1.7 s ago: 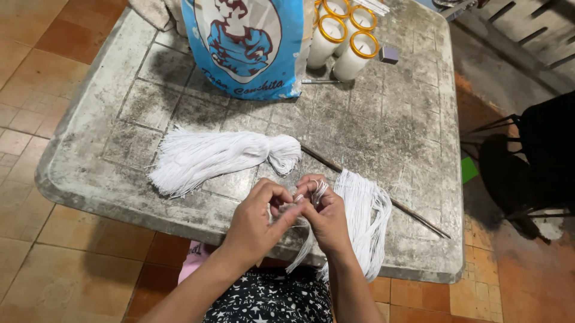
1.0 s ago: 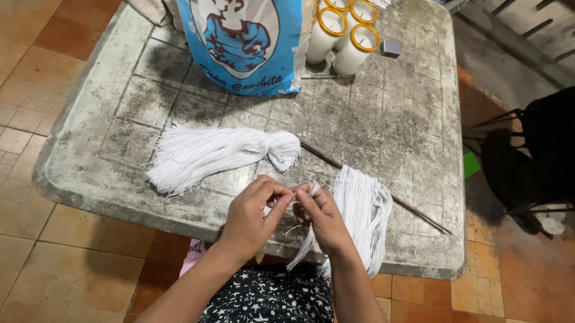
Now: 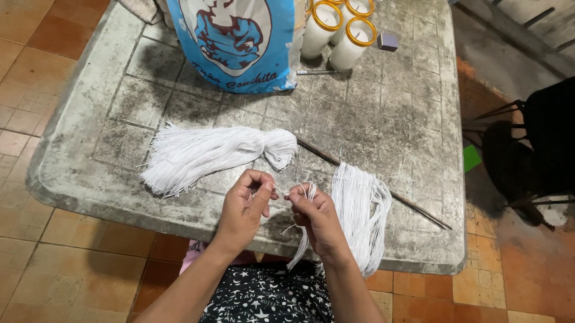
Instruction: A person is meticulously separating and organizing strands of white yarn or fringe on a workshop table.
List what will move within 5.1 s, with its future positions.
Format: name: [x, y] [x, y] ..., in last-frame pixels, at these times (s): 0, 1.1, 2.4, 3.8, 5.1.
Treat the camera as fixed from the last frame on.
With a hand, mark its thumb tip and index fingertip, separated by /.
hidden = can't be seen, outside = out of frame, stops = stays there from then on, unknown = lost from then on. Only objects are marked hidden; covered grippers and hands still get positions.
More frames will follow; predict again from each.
small bunch of white yarn strands: [305, 211] [301, 203] [292, 202] [300, 200] [354, 184]
left hand: [269, 182]/[272, 186] [287, 188]/[281, 187] [264, 211]/[255, 216] [272, 146]/[277, 143] [236, 199]/[237, 187]
right hand: [290, 194]/[288, 197] [294, 196]/[292, 200] [317, 174]/[310, 174] [280, 183]/[280, 175] [353, 176]/[359, 169]

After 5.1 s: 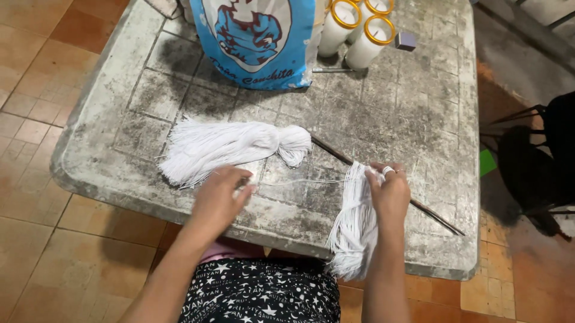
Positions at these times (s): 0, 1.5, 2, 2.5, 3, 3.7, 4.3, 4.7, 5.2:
small bunch of white yarn strands: [368, 182] [315, 185] [307, 186] [307, 187] [317, 187] [309, 189] [364, 186] [363, 179] [409, 183]
left hand: [250, 192]/[252, 181] [268, 187]/[267, 177] [283, 194]/[273, 183] [284, 190]/[284, 190] [280, 191]/[283, 188] [286, 211]/[269, 152] [255, 196]/[258, 161] [268, 203]/[286, 151] [268, 172]/[273, 177]
right hand: [366, 175]/[373, 168] [269, 186]/[270, 179] [277, 180]/[277, 181] [285, 188]/[279, 180] [294, 184]/[292, 177] [282, 200]/[282, 197] [393, 159]/[391, 167] [325, 179]/[328, 178] [398, 168]/[402, 172]

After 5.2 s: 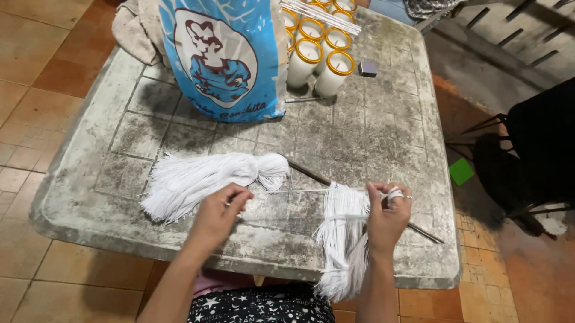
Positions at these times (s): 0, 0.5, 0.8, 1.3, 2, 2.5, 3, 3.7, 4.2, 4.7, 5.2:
small bunch of white yarn strands: [377, 199] [309, 199] [308, 192] [299, 222] [297, 232] [291, 242] [285, 247] [287, 242] [292, 230] [297, 228] [283, 243]
left hand: [246, 201]/[251, 205] [280, 206]/[281, 203] [259, 210]/[267, 209] [278, 210]/[277, 203] [283, 205]/[280, 206] [280, 205]/[277, 206] [277, 201]/[274, 204] [258, 194]/[260, 200] [278, 200]/[275, 204] [278, 203]/[277, 204] [283, 205]/[277, 204]
right hand: [368, 185]/[373, 189] [277, 214]/[281, 198] [282, 199]/[282, 193] [284, 213]/[287, 208] [285, 209]/[291, 207] [289, 205]/[287, 208] [289, 207]/[279, 211] [284, 209]/[280, 211] [270, 214]/[270, 209] [286, 205]/[287, 203] [290, 219]/[286, 222]

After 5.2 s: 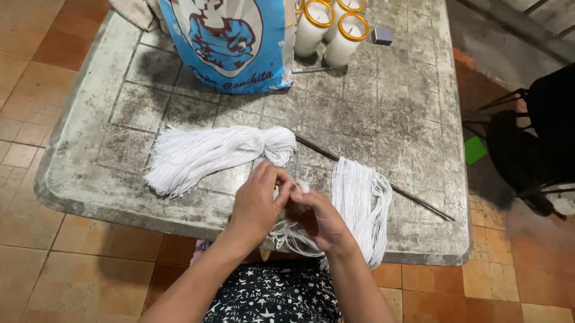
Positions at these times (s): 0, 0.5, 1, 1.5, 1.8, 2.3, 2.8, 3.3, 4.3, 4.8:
small bunch of white yarn strands: [289, 224] [295, 208] [293, 204] [302, 200] [292, 206] [285, 205] [301, 196] [324, 192] [302, 191] [301, 192]
left hand: [289, 184]/[283, 184] [296, 195]/[290, 196] [257, 227]/[250, 227] [274, 216]/[285, 215] [256, 205]/[255, 193] [274, 154]/[278, 147] [266, 148]/[274, 146] [298, 189]/[307, 177] [260, 205]/[256, 205] [261, 205]/[256, 205]
right hand: [296, 199]/[293, 202] [326, 171]/[298, 158] [328, 169]/[306, 155] [325, 199]/[314, 158] [296, 166]/[299, 161] [284, 163]/[289, 164] [305, 193]/[301, 193] [314, 170]/[320, 168] [269, 206]/[273, 198] [271, 209]/[272, 202]

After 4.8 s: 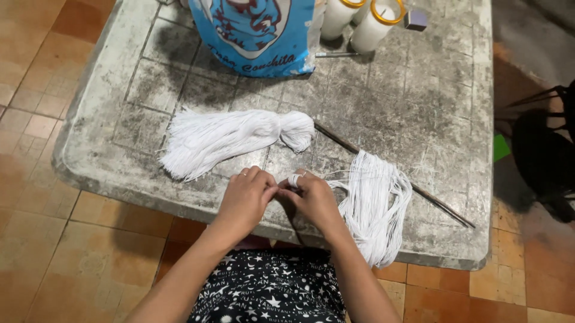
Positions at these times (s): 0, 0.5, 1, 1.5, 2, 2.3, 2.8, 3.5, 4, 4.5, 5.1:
small bunch of white yarn strands: [319, 183] [320, 176] [312, 185] [309, 187] [356, 188] [373, 175] [314, 194] [318, 185] [319, 184] [307, 194] [310, 161]
left hand: [277, 193]/[272, 192] [281, 182]/[288, 156] [249, 177]/[254, 163] [246, 178]/[254, 169] [267, 190]/[278, 190] [257, 177]/[268, 175] [281, 187]/[275, 186] [301, 188]/[303, 183] [301, 187]/[301, 185] [292, 176]/[299, 172] [271, 176]/[272, 156]
right hand: [287, 197]/[288, 191] [288, 179]/[287, 176] [279, 206]/[283, 200] [269, 203]/[277, 197] [363, 148]/[378, 163] [362, 166]/[367, 172] [338, 173]/[336, 173] [314, 190]/[303, 198] [302, 194]/[306, 184] [319, 176]/[313, 185] [276, 168]/[279, 161]

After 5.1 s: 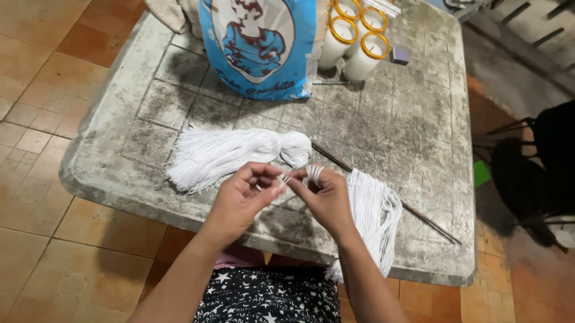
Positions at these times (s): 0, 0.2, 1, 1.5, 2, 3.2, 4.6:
small bunch of white yarn strands: [314, 175] [316, 168] [318, 205] [319, 211] [311, 217] [309, 219] [303, 208]
left hand: [279, 188]/[279, 170] [281, 218]/[286, 197] [301, 190]/[296, 167] [308, 185]/[305, 190] [310, 188]/[309, 187] [285, 174]/[290, 181] [298, 184]/[307, 178]
right hand: [282, 182]/[285, 176] [284, 179]/[286, 180] [310, 187]/[315, 188] [307, 192]/[313, 191] [319, 188]/[312, 193] [309, 193]/[302, 195] [330, 189]/[307, 182]

